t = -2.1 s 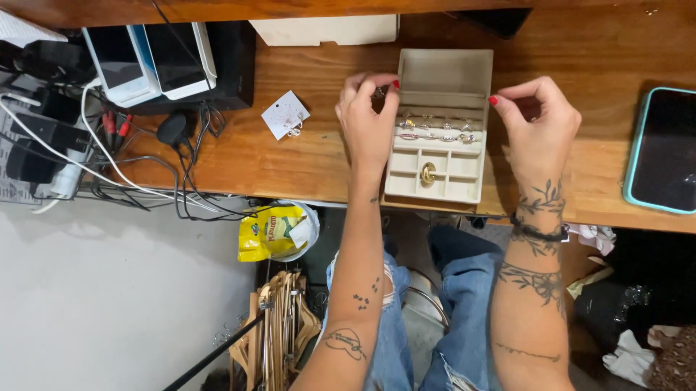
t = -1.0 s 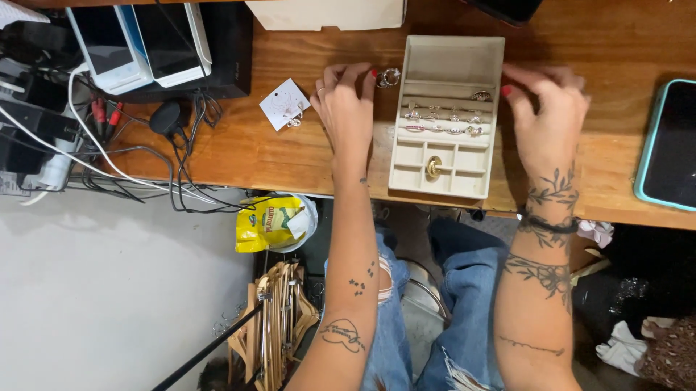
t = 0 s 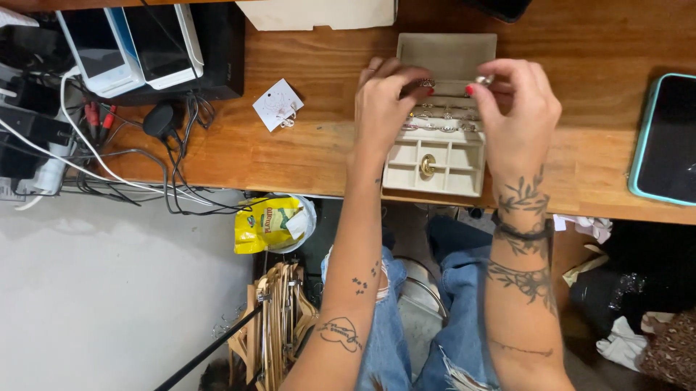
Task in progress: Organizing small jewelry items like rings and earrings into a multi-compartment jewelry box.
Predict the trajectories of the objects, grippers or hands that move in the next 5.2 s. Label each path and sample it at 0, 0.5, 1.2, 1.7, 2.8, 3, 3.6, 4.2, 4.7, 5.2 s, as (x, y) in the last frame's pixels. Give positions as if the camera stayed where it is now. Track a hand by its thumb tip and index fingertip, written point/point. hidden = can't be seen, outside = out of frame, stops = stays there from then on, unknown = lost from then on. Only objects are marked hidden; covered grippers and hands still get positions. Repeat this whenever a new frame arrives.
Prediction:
silver band ring: (483, 80) (445, 92) hidden hidden (444, 89) stops
thick silver ring: hidden hidden hidden hidden (369, 76) (372, 77) (413, 91) hidden hidden hidden
left hand: (429, 87)/(430, 79) (429, 94)/(431, 88) (425, 101)/(433, 95) (427, 99)/(437, 88) (358, 83)/(345, 66) (379, 84)/(371, 70) (413, 94)/(415, 89) (439, 95)/(441, 81) (436, 95)/(439, 87) (430, 94)/(445, 73)
right hand: (473, 82)/(484, 71) (445, 96)/(459, 89) (445, 96)/(447, 91) (448, 93)/(447, 87) (461, 82)/(456, 69) (462, 82)/(458, 69) (463, 84)/(459, 70) (456, 87)/(452, 81) (448, 91)/(452, 83) (446, 94)/(446, 90)

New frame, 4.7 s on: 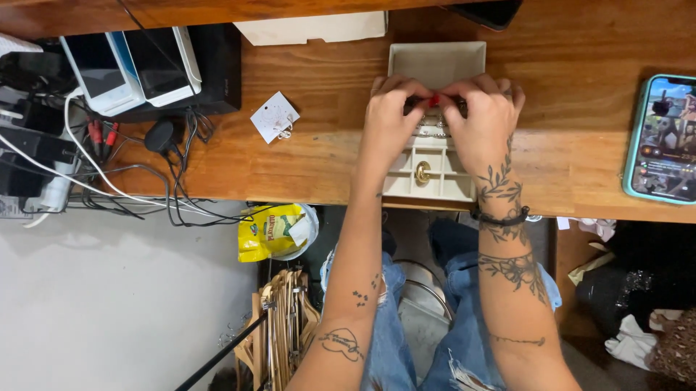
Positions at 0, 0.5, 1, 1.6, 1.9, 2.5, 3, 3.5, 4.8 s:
chunky gold ring: (422, 173) (422, 173) (422, 173) (422, 173) (422, 173) (422, 173) (422, 173) (413, 173) (511, 131)
left hand: (428, 103)/(431, 95) (422, 103)/(436, 82) (436, 108)/(430, 75) (417, 106)/(404, 83) (411, 129)/(413, 126) (431, 134)/(432, 131) (430, 132)/(431, 129) (426, 124)/(429, 121) (421, 118)/(424, 112)
right hand: (439, 98)/(443, 90) (438, 101)/(438, 98) (464, 108)/(479, 84) (480, 88)/(481, 64) (456, 120)/(461, 114) (447, 132)/(449, 124) (435, 146)/(443, 137) (416, 182)/(413, 158) (503, 130)/(510, 107)

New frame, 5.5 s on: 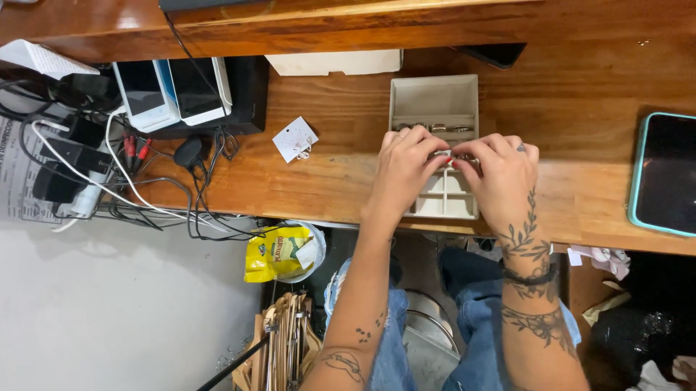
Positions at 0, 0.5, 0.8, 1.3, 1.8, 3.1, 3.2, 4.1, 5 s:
left hand: (448, 158)/(446, 152) (448, 161)/(446, 160) (450, 157)/(446, 157) (451, 152)/(447, 151) (366, 140)/(363, 140) (414, 160)/(411, 159) (413, 157)/(408, 158) (414, 159)/(410, 158) (371, 137)/(366, 131)
right hand: (457, 163)/(456, 152) (475, 145)/(478, 139) (497, 143)/(507, 141) (471, 139)/(474, 131) (452, 146)/(452, 142) (488, 133)/(490, 130) (506, 136)/(505, 137) (438, 159)/(437, 149) (455, 154)/(463, 145)

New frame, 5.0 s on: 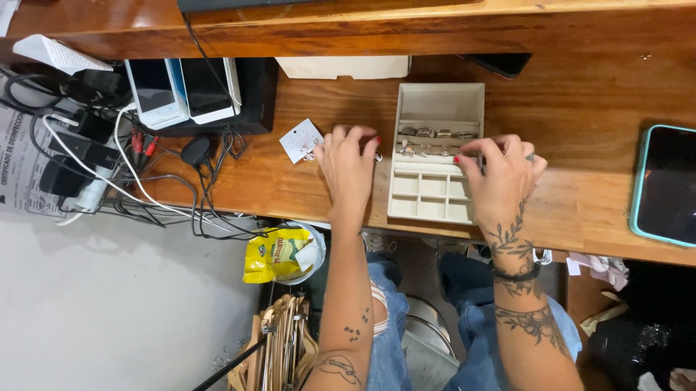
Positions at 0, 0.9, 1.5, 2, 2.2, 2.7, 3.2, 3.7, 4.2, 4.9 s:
left hand: (378, 141)/(373, 135) (415, 154)/(411, 151) (396, 133)/(392, 131) (384, 139)/(379, 132) (436, 161)/(430, 151) (433, 154)/(432, 154) (429, 151)/(429, 152) (429, 156)/(426, 150) (429, 155)/(431, 150) (379, 132)/(379, 127)
right hand: (460, 159)/(468, 151) (512, 144)/(528, 148) (446, 160)/(450, 150) (445, 158)/(440, 155) (444, 159)/(441, 151) (440, 155)/(440, 155) (448, 150)/(449, 148) (524, 143)/(526, 139) (444, 158)/(439, 146) (453, 152)/(447, 149)

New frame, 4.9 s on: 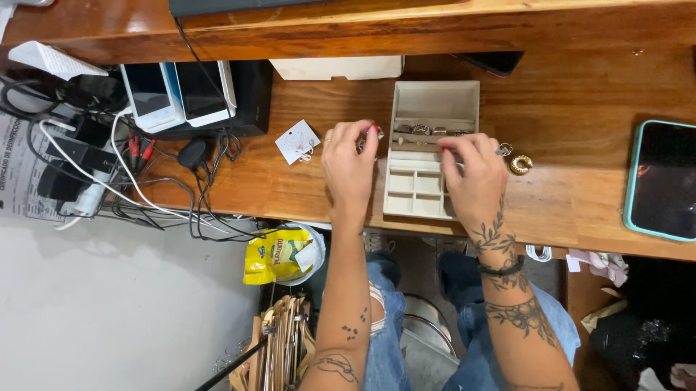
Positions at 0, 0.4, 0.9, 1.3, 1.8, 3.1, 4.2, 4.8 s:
left hand: (374, 131)/(374, 125) (377, 138)/(374, 134) (433, 151)/(430, 146) (413, 148)/(407, 137) (421, 151)/(418, 145) (402, 148)/(395, 142) (420, 148)/(414, 142) (424, 149)/(419, 142)
right hand: (448, 150)/(442, 146) (485, 144)/(483, 133) (461, 146)/(466, 142) (511, 137)/(513, 130) (450, 150)/(449, 144) (443, 150)/(446, 140) (444, 149)/(447, 144) (490, 132)/(495, 133)

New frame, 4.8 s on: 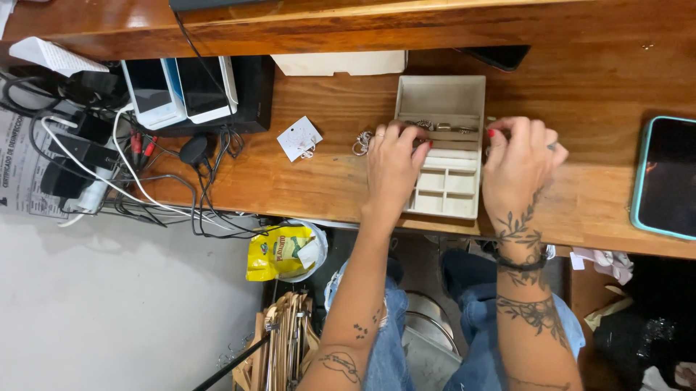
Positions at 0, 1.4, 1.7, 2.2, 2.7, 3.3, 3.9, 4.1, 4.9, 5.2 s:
left hand: (427, 147)/(422, 140) (382, 143)/(372, 145) (408, 136)/(400, 137) (426, 141)/(425, 110) (429, 136)/(429, 124) (429, 140)/(436, 124) (406, 138)/(413, 124) (406, 134)/(411, 125) (431, 137)/(425, 125) (429, 140)/(436, 122)
right hand: (494, 129)/(499, 131) (438, 153)/(436, 147) (457, 143)/(454, 139) (462, 138)/(467, 123) (503, 129)/(515, 120) (446, 139)/(445, 123) (443, 137)/(446, 127) (444, 138)/(447, 129) (447, 137)/(449, 128) (471, 132)/(476, 123)

